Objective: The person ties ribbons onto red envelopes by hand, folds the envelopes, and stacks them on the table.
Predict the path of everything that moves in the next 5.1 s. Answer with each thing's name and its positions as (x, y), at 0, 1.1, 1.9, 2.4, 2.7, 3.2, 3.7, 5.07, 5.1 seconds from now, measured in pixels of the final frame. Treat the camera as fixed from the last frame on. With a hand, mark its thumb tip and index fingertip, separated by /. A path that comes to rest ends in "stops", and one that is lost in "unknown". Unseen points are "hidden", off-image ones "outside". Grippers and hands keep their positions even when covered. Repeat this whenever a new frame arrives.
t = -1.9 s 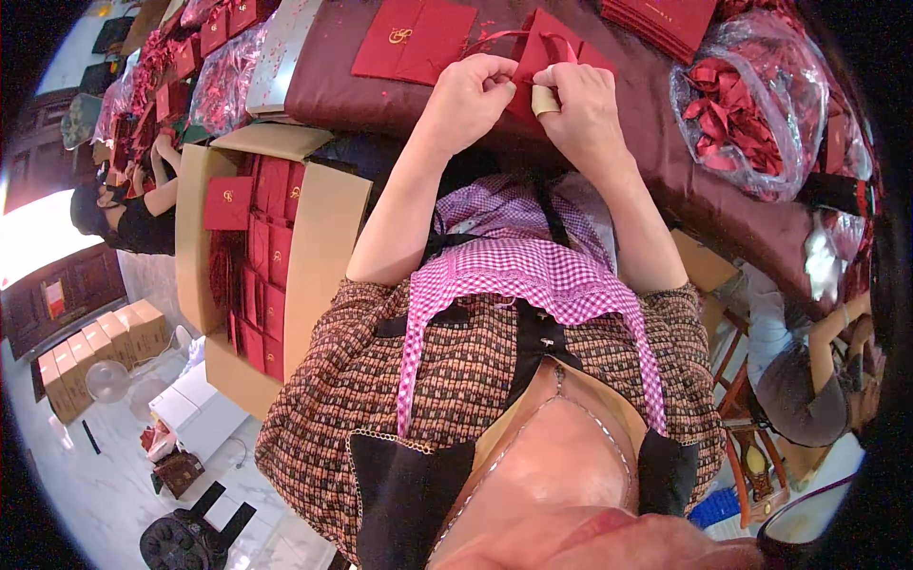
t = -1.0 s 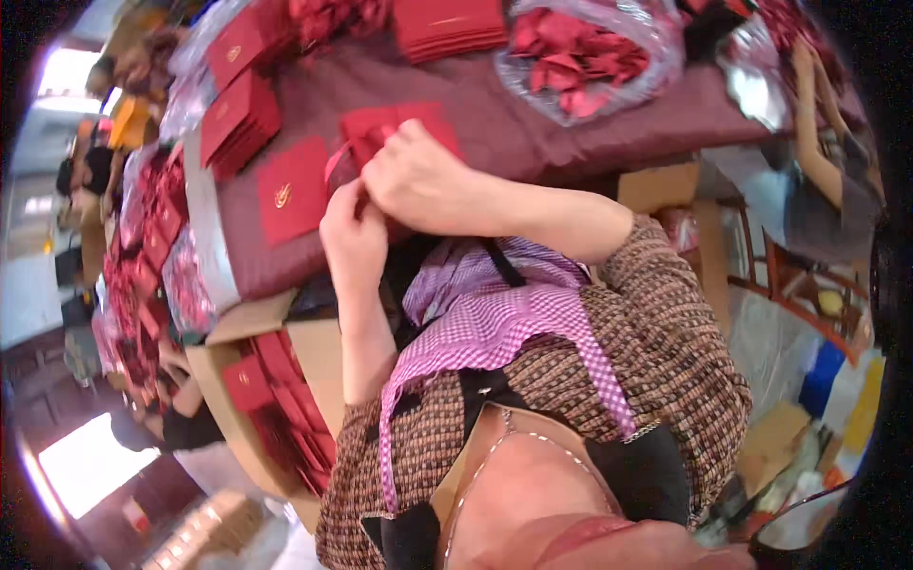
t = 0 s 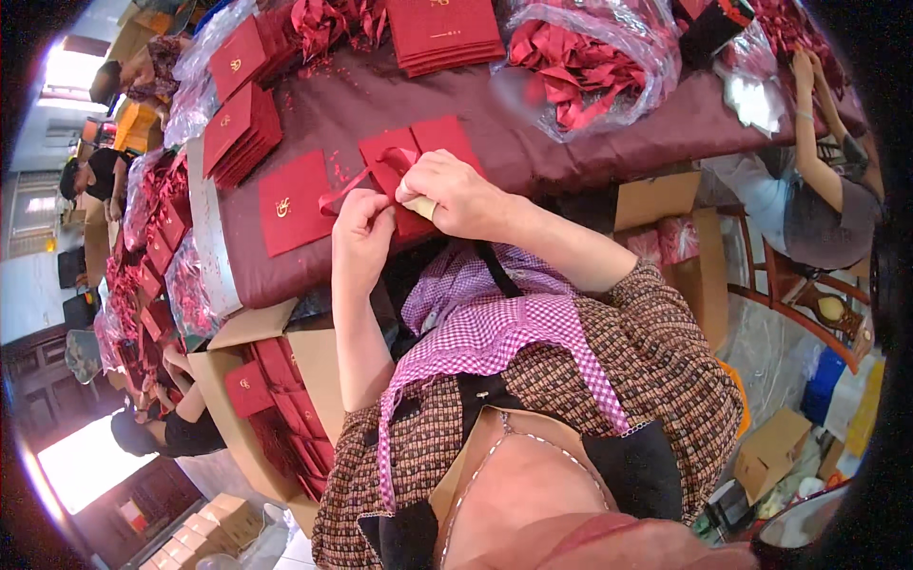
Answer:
red paper gift bag with gold logo: (414, 160) (442, 267) (393, 220) (403, 226) (422, 225) (416, 239) (393, 192) (406, 199) (406, 198)
red satin ribbon: (357, 180) (371, 235) (325, 184) (337, 186) (353, 185) (318, 167) (322, 139) (337, 166) (338, 165)
left hand: (390, 212)/(388, 202) (335, 232)/(345, 238) (368, 214)/(377, 201) (376, 219)/(384, 201) (388, 223)/(393, 211) (340, 244)/(340, 182) (346, 203)/(341, 197) (366, 187)/(361, 173) (368, 186)/(362, 173)
right hand: (409, 201)/(410, 194) (435, 233)/(435, 223) (385, 162)/(381, 143) (386, 187)/(384, 176) (372, 183)/(369, 167) (326, 168)/(334, 173) (430, 75)/(419, 62) (392, 171)/(391, 161) (391, 171)/(391, 161)

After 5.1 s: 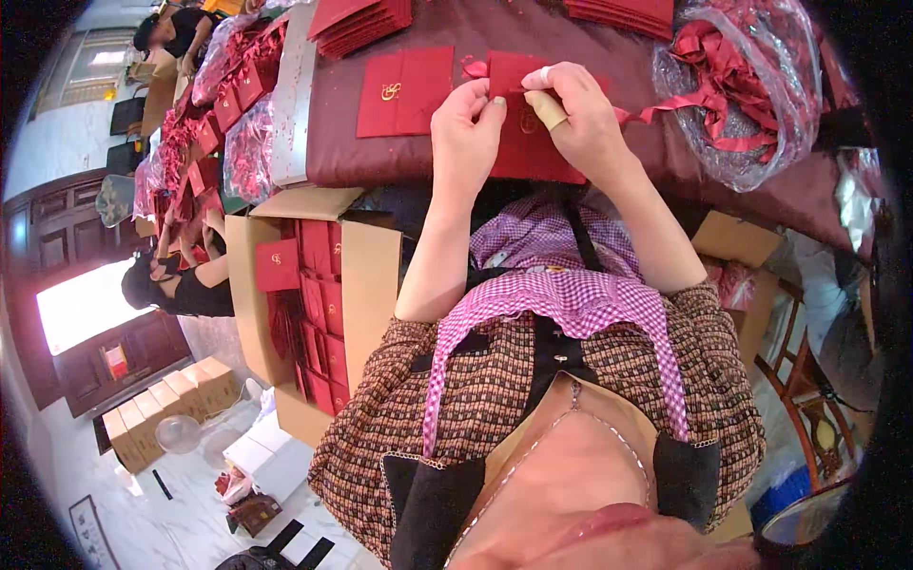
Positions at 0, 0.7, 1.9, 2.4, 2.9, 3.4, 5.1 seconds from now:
red paper gift bag with gold logo: (536, 128) (536, 135) (539, 126) (553, 99) (550, 119) (547, 151) (542, 121)
red satin ribbon: (475, 67) (482, 70) (480, 65) (484, 72) (503, 55) (502, 70) (543, 73)
red satin ribbon: (659, 108) (637, 106) (647, 102) (647, 109) (657, 102) (587, 137) (467, 81)
left hand: (498, 100)/(496, 85) (507, 101)/(507, 81) (508, 97)/(508, 77) (514, 107)/(510, 86) (511, 89)/(511, 76) (498, 87)/(499, 85) (484, 118)/(487, 109)
right hand: (533, 95)/(537, 85) (534, 90)/(543, 88) (538, 90)/(544, 84) (535, 97)/(540, 94) (546, 94)/(549, 81) (550, 87)/(540, 80) (613, 71)/(614, 64)

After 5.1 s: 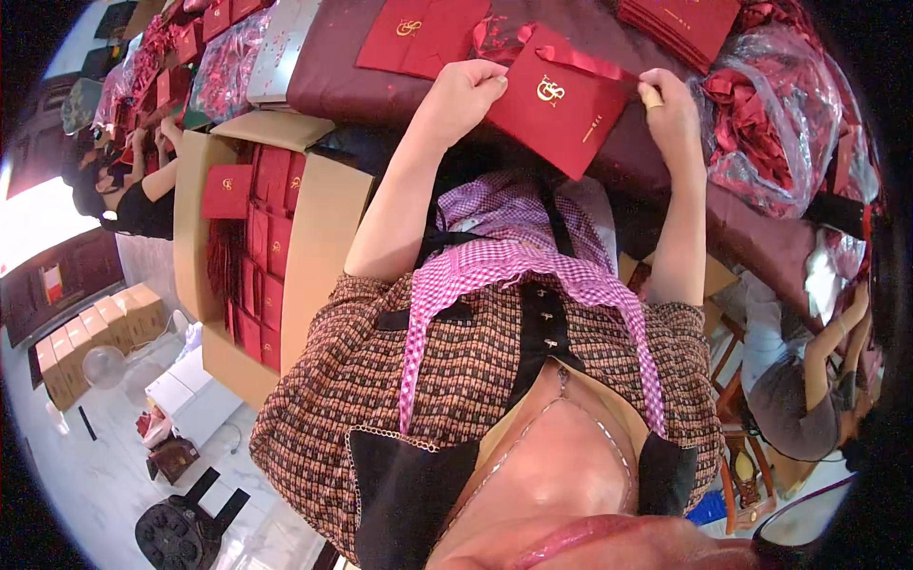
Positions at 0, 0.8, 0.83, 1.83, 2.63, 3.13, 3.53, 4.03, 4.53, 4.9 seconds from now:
red paper gift bag with gold logo: (559, 103) (562, 99) (563, 99) (582, 79) (584, 86) (582, 147) (568, 166) (617, 113) (611, 116) (610, 114)
red satin ribbon: (576, 58) (573, 51) (574, 51) (573, 53) (591, 52) (558, 48) (551, 93) (624, 49) (626, 69) (630, 71)
red satin ribbon: (496, 40) (501, 38) (502, 38) (513, 38) (533, 44) (526, 70) (519, 93) (602, 34) (587, 33) (591, 33)
left hand: (504, 81)/(507, 73) (512, 89)/(523, 72) (513, 90)/(523, 72) (529, 95)/(531, 73) (548, 99)/(555, 84) (551, 118)/(554, 113) (482, 76)/(489, 77) (444, 330)/(512, 274) (468, 392)/(494, 377) (541, 455)/(520, 438)
right hand: (644, 82)/(646, 76) (600, 122)/(596, 111) (601, 119)/(598, 108) (553, 98)/(565, 94) (573, 99)/(578, 94) (584, 106)/(573, 87) (597, 133)/(592, 129) (649, 68)/(644, 51) (667, 129)/(664, 113) (666, 130)/(664, 119)

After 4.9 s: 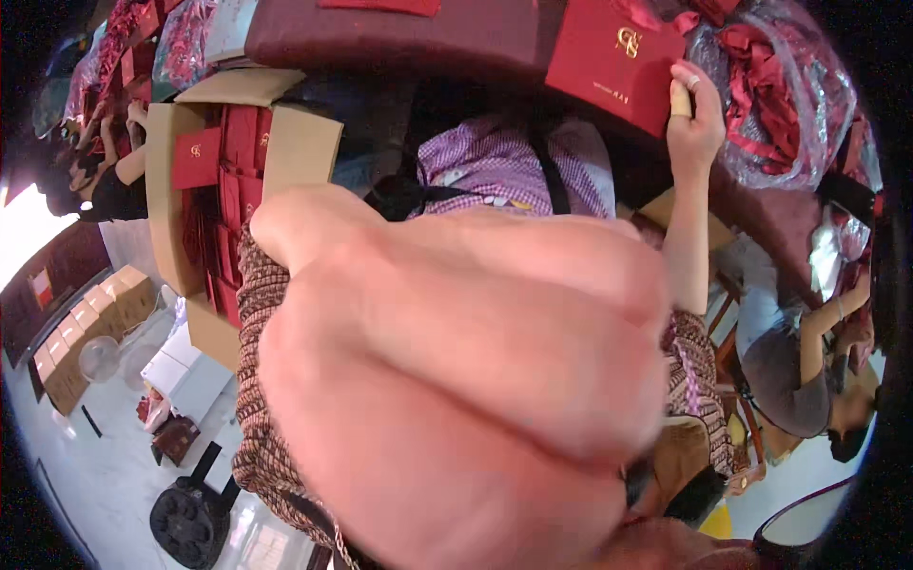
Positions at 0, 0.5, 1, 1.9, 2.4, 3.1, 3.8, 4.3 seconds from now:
red paper gift bag with gold logo: (618, 57) (629, 62) (631, 58) (623, 67) (588, 55) (628, 62) (625, 57) (651, 41)
red satin ribbon: (642, 14) (658, 19) (654, 12) hidden hidden (647, 23) (644, 21) (665, 14)
left hand: (557, 503)/(531, 484) (533, 537)/(565, 493) outside/(555, 513) unknown
right hand: (680, 81)/(679, 69) (689, 86)/(686, 75) (691, 91)/(690, 82) (680, 103)/(685, 90) (673, 89)/(676, 75) (673, 94)/(677, 84) (677, 91)/(686, 76) (653, 108)/(664, 68)

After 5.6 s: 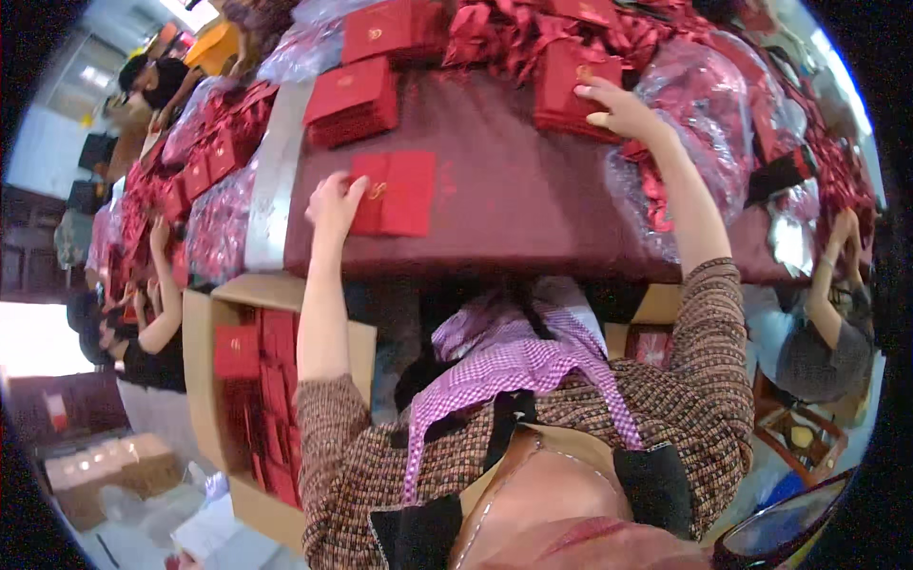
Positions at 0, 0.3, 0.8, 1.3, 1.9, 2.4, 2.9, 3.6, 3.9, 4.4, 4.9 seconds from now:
red paper gift bag with gold logo: (391, 194) (415, 197) (481, 212) (526, 216) (522, 219) stops
red satin ribbon: hidden hidden hidden hidden (660, 181) (630, 207) (634, 215) (598, 184) (599, 180) (591, 202) (580, 196)
left hand: (364, 182)/(345, 176) (389, 177)/(369, 172) (438, 184)/(431, 172) (463, 188)/(461, 179) (469, 196)/(466, 177) (465, 196)/(468, 181) (468, 195)/(471, 182) (470, 192)/(469, 178) (470, 191)/(474, 177) stops
right hand: (594, 117)/(578, 88) (608, 101)/(591, 76) (632, 209)/(630, 195) (672, 217)/(674, 201) (668, 185)/(672, 174) (557, 171)/(558, 149) (549, 181)/(549, 148) (602, 160)/(608, 142) (601, 159)/(600, 142) (589, 135)/(583, 119) (534, 123)/(534, 119)

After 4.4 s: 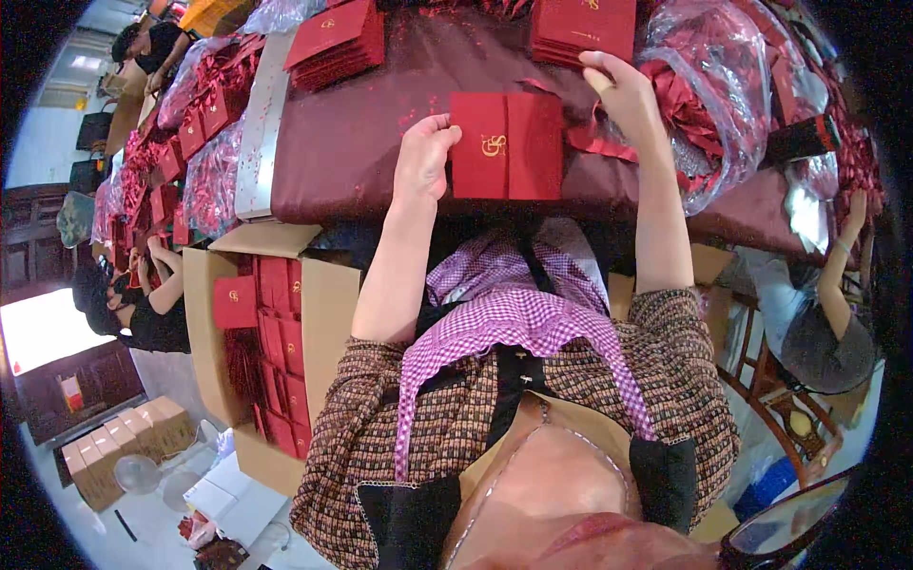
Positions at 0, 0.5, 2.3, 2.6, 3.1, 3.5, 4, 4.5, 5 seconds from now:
red satin ribbon: (593, 141) (582, 134) (608, 149) (609, 149) (602, 147) (604, 147) (601, 146) (611, 149) (612, 149)
left hand: (460, 129)/(466, 116) (464, 128)/(468, 117) (471, 132)/(474, 117) (472, 132)/(473, 116) (480, 129)/(476, 111) (479, 129)/(477, 114) (477, 126)/(475, 110) (476, 129)/(472, 110) (478, 124)/(482, 106)
right hand: (591, 70)/(585, 54) (532, 58)/(532, 53) (497, 118)/(499, 109) (490, 119)/(496, 109) (488, 117)/(491, 107) (503, 120)/(499, 108) stops

